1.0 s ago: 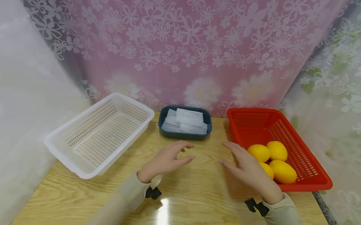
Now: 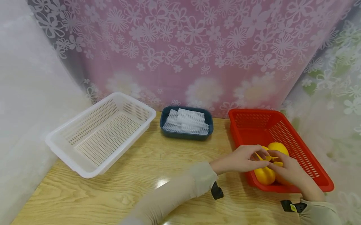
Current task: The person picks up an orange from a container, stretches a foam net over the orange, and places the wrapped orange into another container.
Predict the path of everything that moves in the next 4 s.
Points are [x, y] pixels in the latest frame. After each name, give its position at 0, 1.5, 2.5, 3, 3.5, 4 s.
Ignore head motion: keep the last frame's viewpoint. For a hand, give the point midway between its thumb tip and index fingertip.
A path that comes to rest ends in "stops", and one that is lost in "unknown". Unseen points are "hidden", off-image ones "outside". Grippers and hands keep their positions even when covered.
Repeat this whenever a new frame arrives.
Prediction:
yellow-orange oval fruit: [264, 174] [266, 172] [273, 153] [243, 145] [207, 146] [188, 153]
left hand: [271, 161] [268, 172] [273, 152] [242, 145] [209, 146] [191, 154]
right hand: [269, 158] [268, 169] [277, 153] [250, 145] [213, 145] [194, 152]

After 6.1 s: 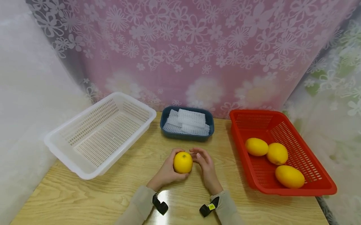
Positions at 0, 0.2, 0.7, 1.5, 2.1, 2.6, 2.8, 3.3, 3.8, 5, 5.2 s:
white foam net sleeve: [192, 117] [192, 117] [192, 117] [189, 117] [189, 116] [191, 110] [191, 106] [191, 106] [189, 129] [176, 164] [179, 171]
left hand: [190, 163] [190, 163] [191, 162] [190, 162] [191, 163] [191, 162] [191, 162] [191, 162] [191, 160] [179, 151] [182, 155]
right hand: [199, 150] [197, 143] [193, 118] [193, 121] [199, 117] [201, 110] [201, 107] [200, 110] [198, 132] [190, 163] [191, 159]

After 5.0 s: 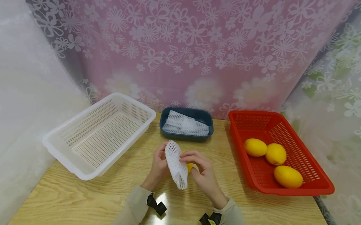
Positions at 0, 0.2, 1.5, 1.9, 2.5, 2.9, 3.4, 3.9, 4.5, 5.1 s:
white foam net sleeve: [177, 164] [180, 171] [183, 174] [189, 172] [186, 170] [188, 163] [187, 158] [184, 160] [183, 162] [182, 165]
left hand: [179, 152] [182, 155] [185, 167] [181, 159] [181, 152] [181, 151] [180, 147] [178, 152] [178, 155] [176, 156]

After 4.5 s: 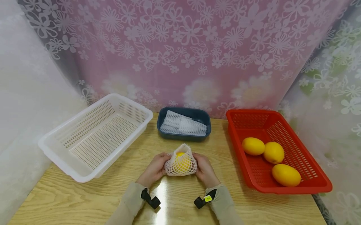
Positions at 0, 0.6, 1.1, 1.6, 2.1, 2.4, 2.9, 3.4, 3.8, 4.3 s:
yellow-orange oval fruit: [182, 163] [180, 164] [181, 164] [181, 164] [181, 164] [180, 163] [178, 161] [178, 160] [178, 159] [176, 158]
left hand: [176, 155] [174, 156] [173, 154] [180, 151] [187, 161] [187, 162] [184, 160] [185, 159] [184, 158] [182, 156]
right hand: [194, 153] [194, 156] [194, 156] [194, 156] [194, 157] [193, 156] [188, 157] [190, 157] [188, 155] [187, 153]

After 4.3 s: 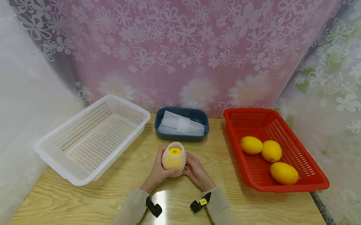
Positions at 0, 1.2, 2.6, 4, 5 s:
left hand: [180, 157] [177, 154] [178, 154] [181, 154] [172, 152]
right hand: [185, 153] [186, 154] [187, 155] [193, 150] [181, 156]

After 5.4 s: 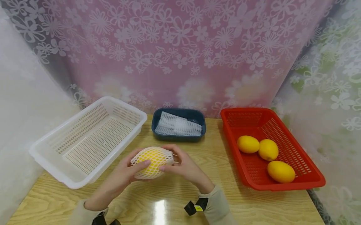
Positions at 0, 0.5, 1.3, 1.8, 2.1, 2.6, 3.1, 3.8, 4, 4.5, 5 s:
yellow-orange oval fruit: [151, 162] [130, 151] [106, 119] [115, 119] [117, 123] [119, 128] [120, 127] stops
white foam net sleeve: [152, 162] [131, 151] [108, 119] [116, 120] [117, 123] [119, 128] [120, 127] stops
left hand: [155, 155] [134, 143] [109, 113] [120, 114] [123, 118] [126, 123] [125, 120] [136, 115] [144, 120] [177, 153] [208, 169]
right hand: [164, 157] [146, 147] [125, 110] [128, 107] [125, 110] [127, 114] [119, 112] [133, 108] [141, 113] [176, 145] [212, 153]

